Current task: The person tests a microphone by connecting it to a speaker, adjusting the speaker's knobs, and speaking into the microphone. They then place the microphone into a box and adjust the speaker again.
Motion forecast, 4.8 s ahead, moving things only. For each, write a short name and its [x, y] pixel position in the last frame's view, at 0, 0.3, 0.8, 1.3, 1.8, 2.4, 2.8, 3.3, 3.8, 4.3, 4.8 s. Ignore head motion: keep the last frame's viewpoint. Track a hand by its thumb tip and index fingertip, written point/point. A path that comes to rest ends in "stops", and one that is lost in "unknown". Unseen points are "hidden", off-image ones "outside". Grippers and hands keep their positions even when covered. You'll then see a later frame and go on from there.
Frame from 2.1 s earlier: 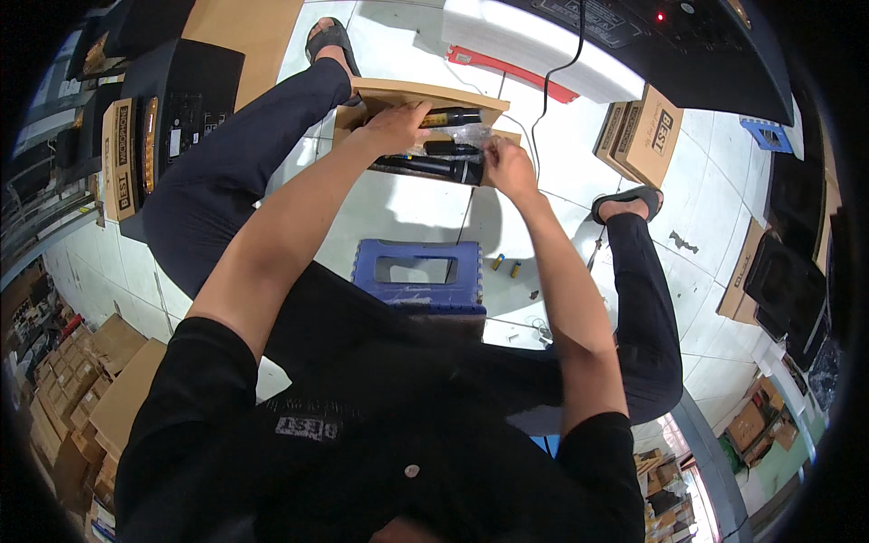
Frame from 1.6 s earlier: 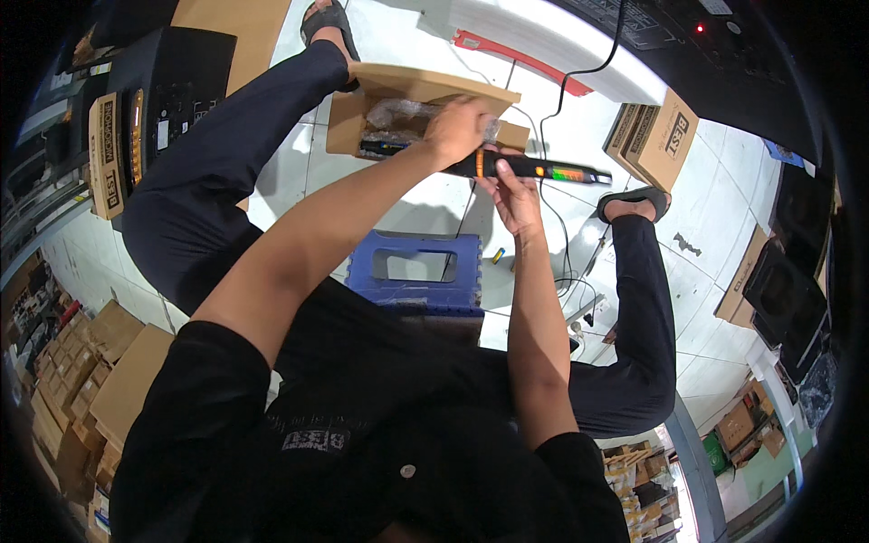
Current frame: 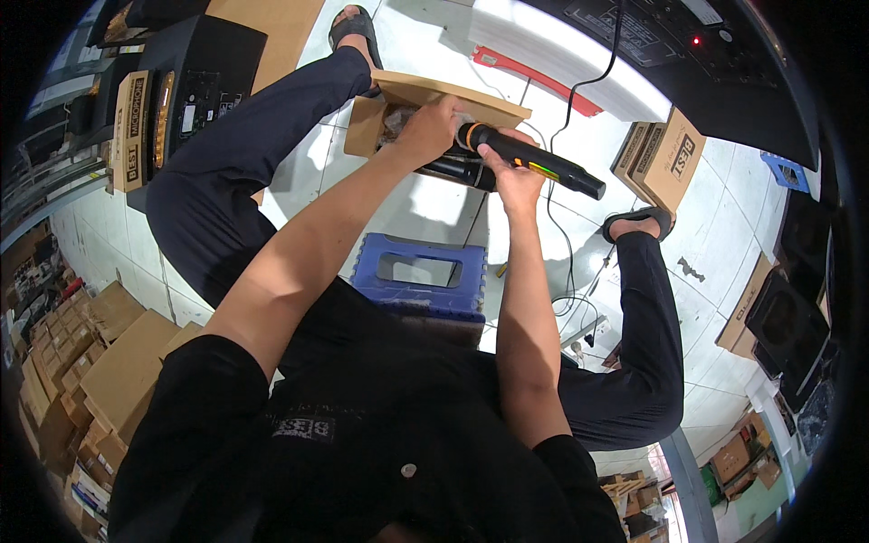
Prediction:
black microphone with orange ring: [524, 155] [523, 147] [488, 137] [483, 133] [478, 129] [461, 133] [542, 153] [493, 140] [418, 132] [432, 142] [419, 152]
bubble wrap sleeve: [402, 124] [404, 123] [400, 120] [430, 126] [477, 128] [456, 130] [534, 148] [483, 134] [410, 127] [423, 138] [386, 174]
left hand: [455, 119]/[458, 106] [458, 124]/[462, 107] [457, 127]/[462, 111] [525, 158]/[530, 140] [434, 143]/[422, 127] [434, 160]/[424, 141] [457, 132]/[421, 123] [442, 155]/[441, 145] [430, 163]/[432, 153] [429, 169]/[433, 160] [417, 170]/[418, 159]
right hand: [480, 148]/[500, 132] [476, 139]/[494, 127] [468, 136]/[477, 115] [524, 129]/[518, 127] [530, 136]/[526, 143] [534, 140]/[524, 143] [601, 170]/[592, 175] [562, 149]/[553, 154] [482, 109]/[488, 125] [488, 134]/[503, 143] [478, 152]/[482, 134]

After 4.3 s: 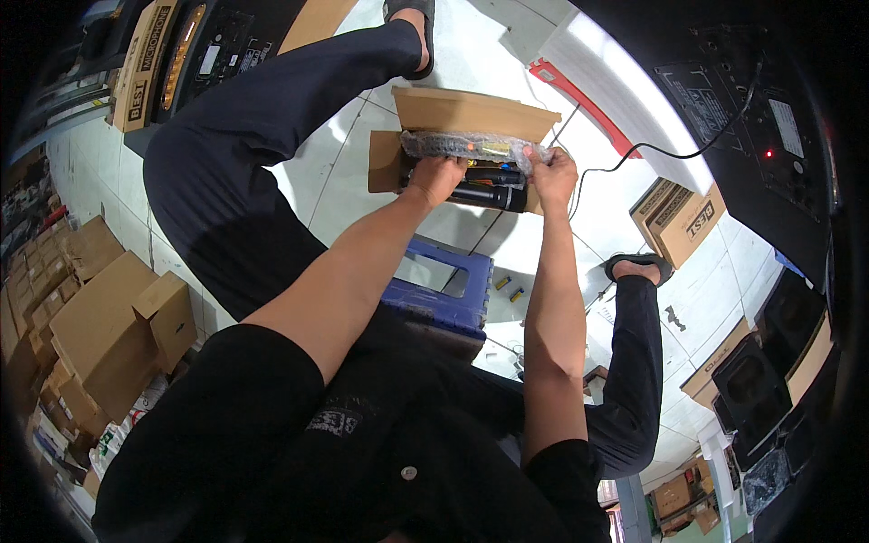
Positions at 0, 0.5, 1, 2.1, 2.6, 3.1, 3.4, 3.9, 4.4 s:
black microphone with silver ring: [470, 194] [470, 194] [468, 209] [562, 360] [512, 325] [540, 331] [534, 308] [547, 270] [473, 157]
bubble wrap sleeve: [472, 147] [425, 177] stops
yellow and blue AA battery: hidden hidden hidden hidden [490, 299] [489, 280] [502, 274] [508, 256] [522, 281]
yellow and blue AA battery: hidden hidden hidden hidden hidden hidden [494, 299] [498, 235] [518, 280]
left hand: [453, 168]/[458, 160] [440, 166]/[444, 155] [460, 207]/[460, 185] [543, 160]/[535, 171] [481, 119]/[521, 142] [526, 153]/[536, 163] [516, 141]/[542, 154] [536, 154]/[532, 171] [430, 80]/[426, 79]
right hand: [523, 148]/[535, 160] [508, 163]/[517, 147] [522, 187]/[522, 175] [480, 220]/[477, 206] [469, 238]/[482, 226] [476, 238]/[487, 222] [475, 238]/[485, 225] [485, 240]/[507, 232] [514, 281]/[526, 278]

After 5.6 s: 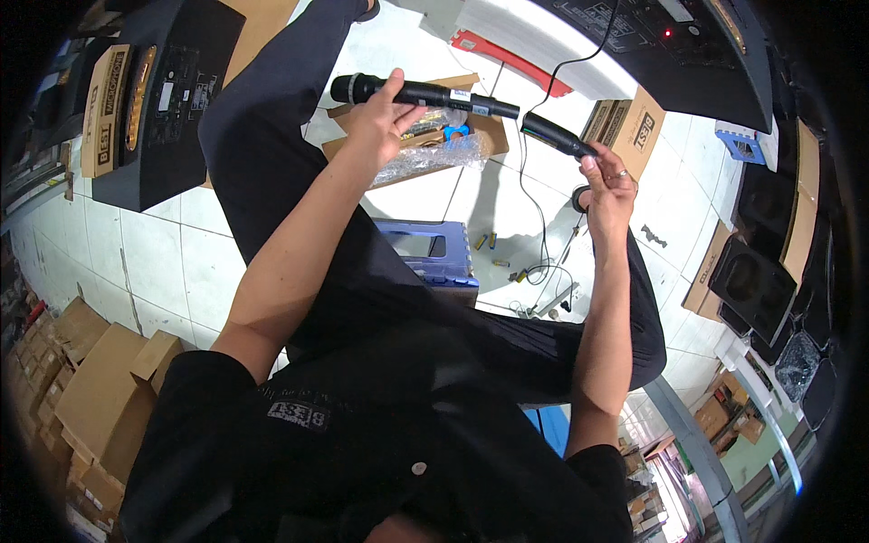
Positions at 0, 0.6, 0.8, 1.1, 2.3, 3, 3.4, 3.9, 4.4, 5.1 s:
black microphone with silver ring: [424, 94] [465, 127] [473, 127] [481, 128] [599, 174] [528, 148] [500, 155] [495, 163] [473, 171] [549, 259]
bubble wrap sleeve: [428, 159] [428, 159] [428, 159] [428, 159] [422, 166] [460, 172] [430, 178] [423, 180] [428, 183] [488, 202]
black microphone battery cover: [558, 137] [500, 136] [507, 141] [511, 144] [606, 167] [534, 129] [505, 124] [500, 125] [478, 137] [504, 142]
left hand: [400, 71]/[401, 88] [433, 94]/[439, 110] [440, 93]/[443, 109] [446, 94]/[448, 109] [465, 152]/[447, 140] [433, 155]/[427, 151] [406, 157]/[399, 155] [405, 155]/[401, 154] [413, 153]/[410, 153] [441, 138]/[448, 135]
right hand: [580, 160]/[585, 144] [541, 154]/[541, 144] [559, 149]/[552, 144] [550, 161]/[547, 162] [575, 154]/[569, 151] [496, 128]/[507, 127] [458, 132]/[485, 130] [458, 138]/[475, 125] [439, 159]/[449, 137] [480, 157]/[484, 112]

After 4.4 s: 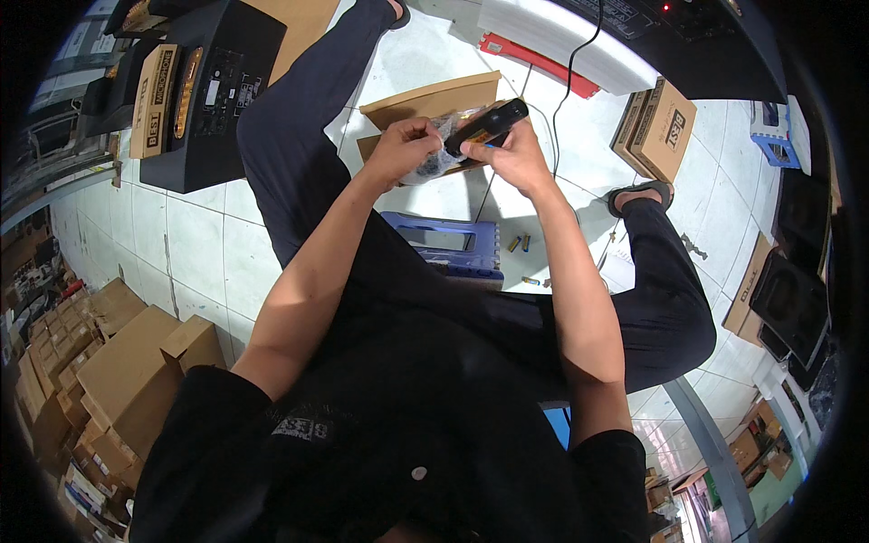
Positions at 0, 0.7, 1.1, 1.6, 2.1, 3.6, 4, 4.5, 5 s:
black microphone with silver ring: [471, 137] [449, 106] [470, 114] [564, 101] [592, 98] [436, 156] [437, 144] stops
bubble wrap sleeve: [437, 157] [440, 122] [443, 113] [562, 89] [594, 80] [427, 136] [417, 110] stops
black microphone battery cover: [494, 124] [497, 104] hidden hidden hidden hidden hidden hidden hidden
coiled black cable: hidden [438, 158] [449, 156] [455, 155] [493, 154] [424, 131] [441, 138] [446, 146] hidden
orange and blue microphone rings: [489, 138] [489, 138] [489, 138] [489, 138] [490, 129] [451, 132] [482, 141] [483, 148] [477, 139]
left hand: [437, 144]/[435, 145] [452, 119]/[457, 116] [494, 112]/[499, 116] [440, 163]/[437, 164] [482, 156]/[488, 141] [452, 130]/[433, 133] [467, 147]/[452, 134] [433, 154]/[429, 160] [470, 125]/[474, 145]
right hand: [459, 148]/[469, 128] [482, 129]/[481, 86] [503, 151]/[534, 77] [568, 107]/[585, 101] [599, 120]/[621, 120] [475, 154]/[487, 137] [483, 141]/[486, 136] [479, 154]/[490, 150] [474, 137]/[481, 147]

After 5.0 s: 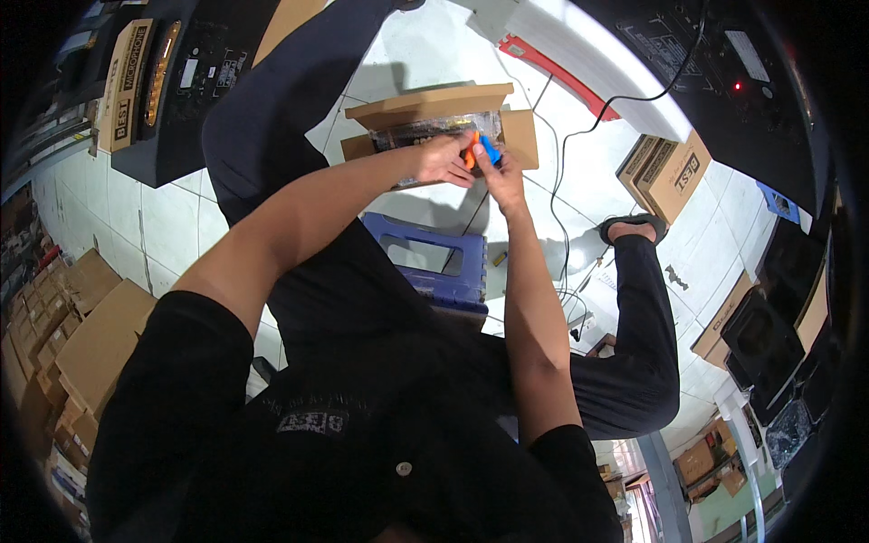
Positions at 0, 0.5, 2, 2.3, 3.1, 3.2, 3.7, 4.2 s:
left hand: [473, 134]/[473, 154] [483, 135]/[486, 147] [372, 155]/[355, 137] [354, 121]/[374, 137] [414, 184]/[426, 113] [416, 192]/[434, 125] [422, 193]/[436, 130] [382, 197]/[418, 103]
right hand: [476, 149]/[481, 158] [478, 144]/[483, 147] [509, 126]/[514, 117] [513, 104]/[499, 114] [493, 119]/[504, 118] [488, 139]/[502, 116] [502, 173]/[478, 121] [569, 251]/[565, 206]

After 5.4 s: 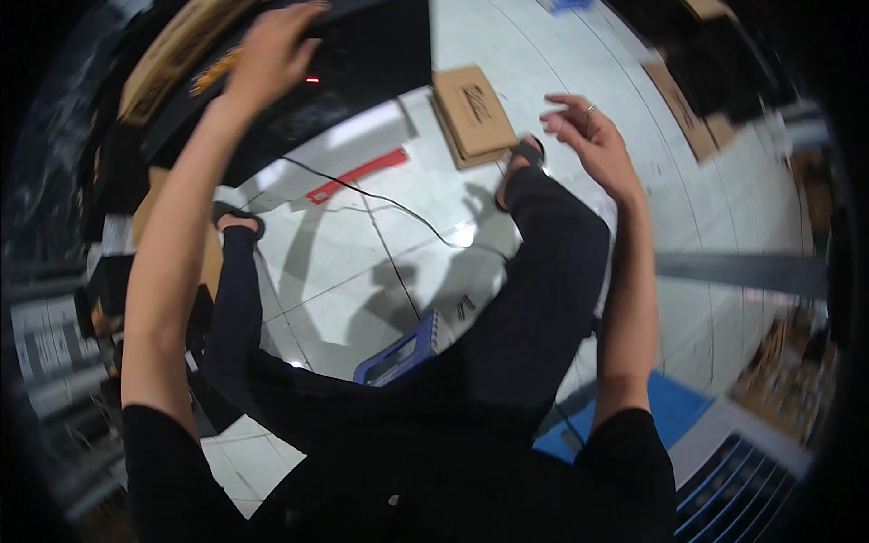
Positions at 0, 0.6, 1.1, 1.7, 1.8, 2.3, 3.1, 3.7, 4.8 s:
sticker sheets and papers with pen: hidden [574, 224] [575, 233] [551, 278] [544, 273] [544, 268] [544, 270] [537, 298] [585, 205]
left hand: [312, 37]/[323, 7] [388, 274]/[390, 247] [428, 303]/[429, 282] [516, 286]/[513, 272] [519, 285]/[516, 272] [528, 277]/[524, 266] [534, 274]/[526, 256] [528, 263]/[522, 253] [379, 233]/[377, 221]
right hand: [559, 132]/[555, 113] [534, 293]/[534, 297] [572, 246]/[596, 251] [568, 306]/[582, 298] [556, 290]/[566, 285] [541, 277]/[545, 274] [543, 274]/[544, 273] [568, 304]/[569, 302] [626, 206]/[624, 202]

